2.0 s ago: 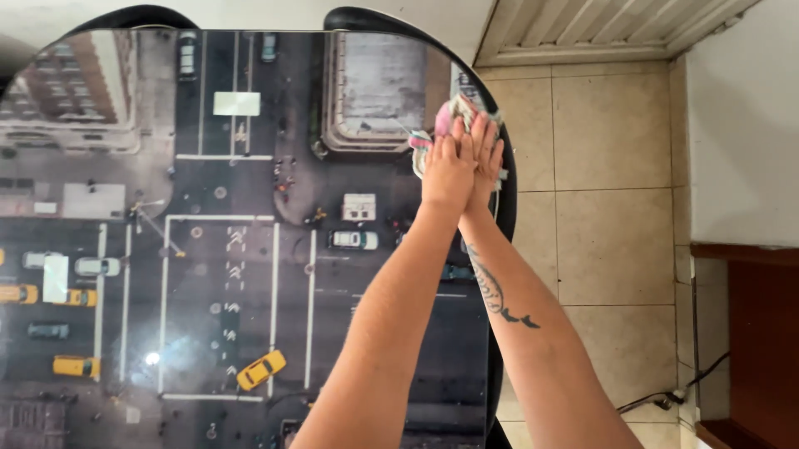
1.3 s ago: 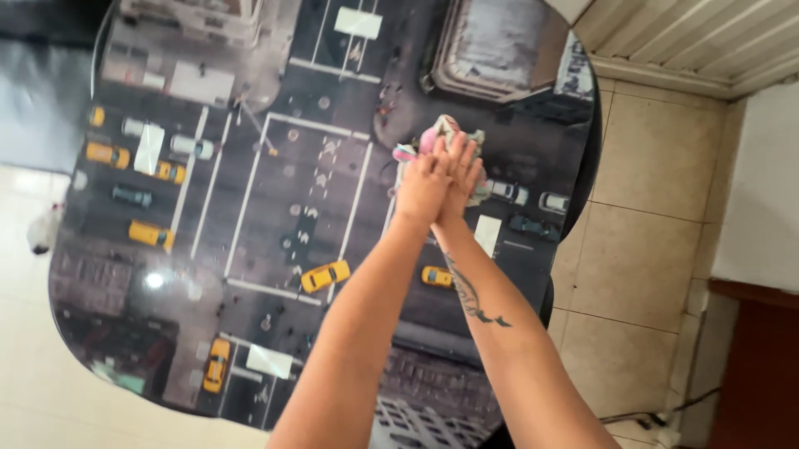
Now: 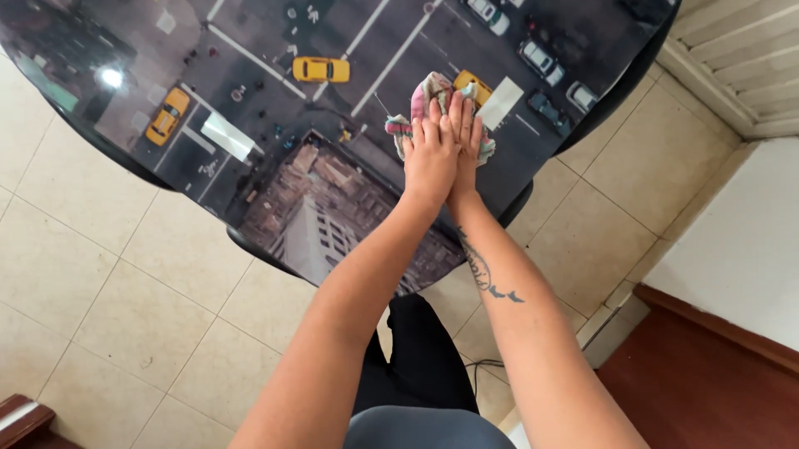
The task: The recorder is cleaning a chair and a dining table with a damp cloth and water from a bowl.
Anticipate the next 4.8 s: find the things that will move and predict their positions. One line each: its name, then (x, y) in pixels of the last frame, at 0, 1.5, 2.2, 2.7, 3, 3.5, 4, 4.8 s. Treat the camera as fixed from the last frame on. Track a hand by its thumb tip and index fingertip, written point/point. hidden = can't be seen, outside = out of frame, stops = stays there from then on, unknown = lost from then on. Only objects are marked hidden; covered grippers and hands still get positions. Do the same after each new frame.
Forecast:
multicolored cleaning cloth: (439, 118) (498, 173) (398, 119) (428, 161) (461, 192) (459, 221) (361, 159) (366, 187)
left hand: (453, 144)/(441, 115) (484, 194)/(486, 146) (399, 155)/(380, 106) (434, 190)/(424, 141) (473, 212)/(475, 183) (464, 245)/(475, 220) (355, 180)/(369, 155) (372, 227)/(377, 198)
right hand: (417, 133)/(437, 99) (453, 155)/(492, 144) (352, 124)/(373, 96) (385, 162)/(402, 143) (423, 186)/(435, 173) (431, 209)/(441, 206) (324, 143)/(340, 140) (340, 196)/(352, 180)

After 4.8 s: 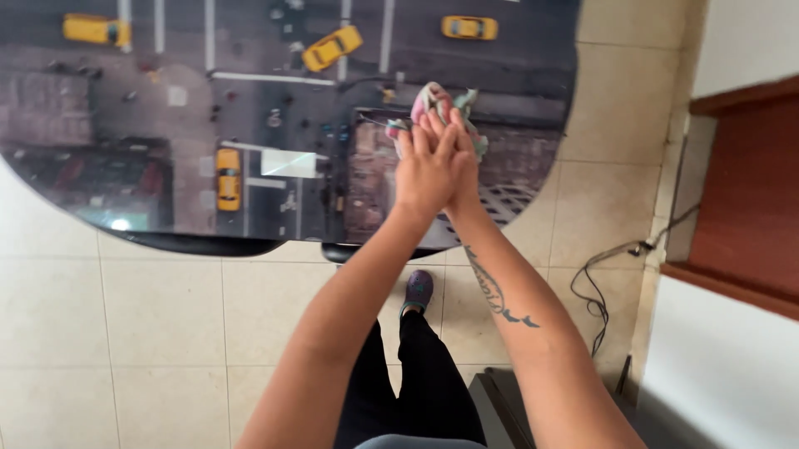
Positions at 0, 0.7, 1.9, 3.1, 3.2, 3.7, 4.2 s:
multicolored cleaning cloth: (437, 122) (503, 166) (198, 106) (13, 49) outside (9, 99) (128, 172)
left hand: (463, 157)/(453, 125) (517, 202)/(519, 180) (221, 142)/(196, 114) (6, 102)/outside outside (20, 149)/outside (138, 217)/(111, 199)
right hand: (417, 148)/(419, 125) (455, 170)/(461, 161) (195, 144)/(184, 108) (20, 92)/outside (8, 92)/outside (9, 139)/outside (118, 209)/(106, 166)

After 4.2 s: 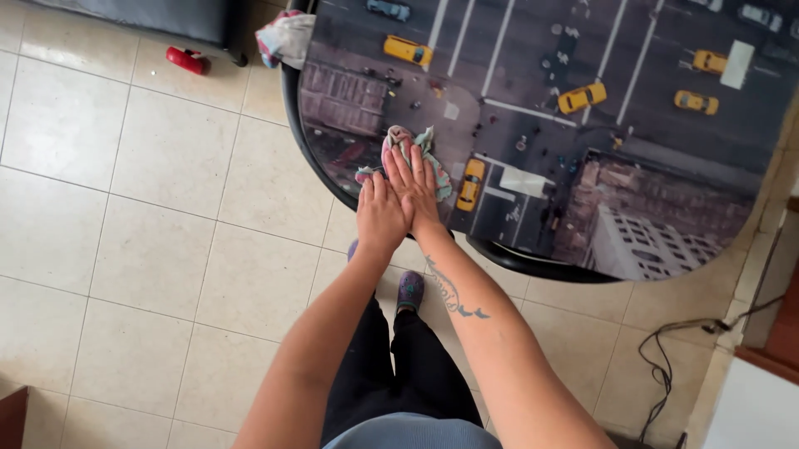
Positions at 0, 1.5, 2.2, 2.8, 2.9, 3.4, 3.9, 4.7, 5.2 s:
multicolored cleaning cloth: (407, 160) (633, 258) (719, 255) (437, 172) (325, 163) outside outside outside outside
left hand: (407, 197)/(384, 177) (610, 290)/(606, 265) (724, 290)/(754, 270) (426, 155)/(415, 126) (285, 139)/(262, 114) outside outside outside outside
right hand: (383, 186)/(389, 151) (612, 260)/(641, 250) (719, 273)/(715, 261) (467, 111)/(458, 97) (354, 86)/(339, 78) outside outside outside outside

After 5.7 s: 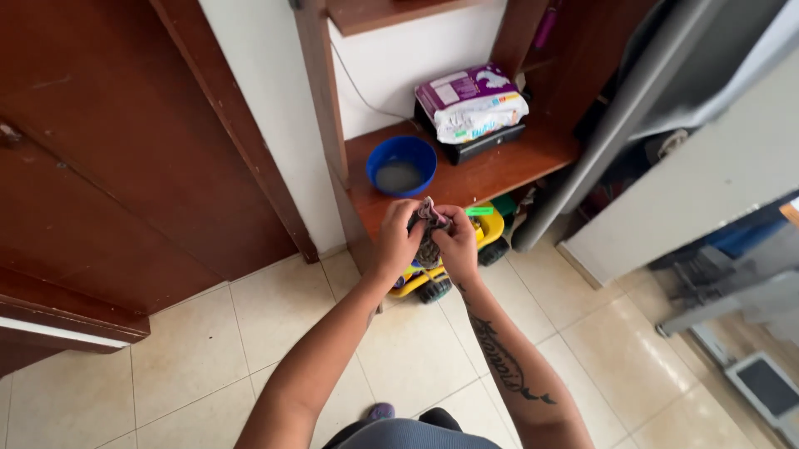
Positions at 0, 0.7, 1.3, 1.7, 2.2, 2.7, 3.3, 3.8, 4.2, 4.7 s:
multicolored cleaning cloth: (428, 232) (431, 138) (404, 120) (403, 141) (392, 171) (400, 154) (402, 164) stops
left hand: (421, 220)/(420, 203) (420, 133)/(418, 117) (392, 125)/(390, 115) (393, 151)/(391, 144) (399, 188)/(391, 178) (402, 162)/(393, 154) (408, 181)/(393, 166) (404, 132)/(399, 128) (422, 87)/(419, 78) outside
right hand: (435, 233)/(435, 212) (432, 143)/(429, 131) (409, 121)/(407, 115) (409, 132)/(405, 129) (405, 172)/(397, 173) (401, 150)/(396, 149) (410, 156)/(400, 156) (406, 121)/(403, 118) (425, 77)/(425, 73) outside

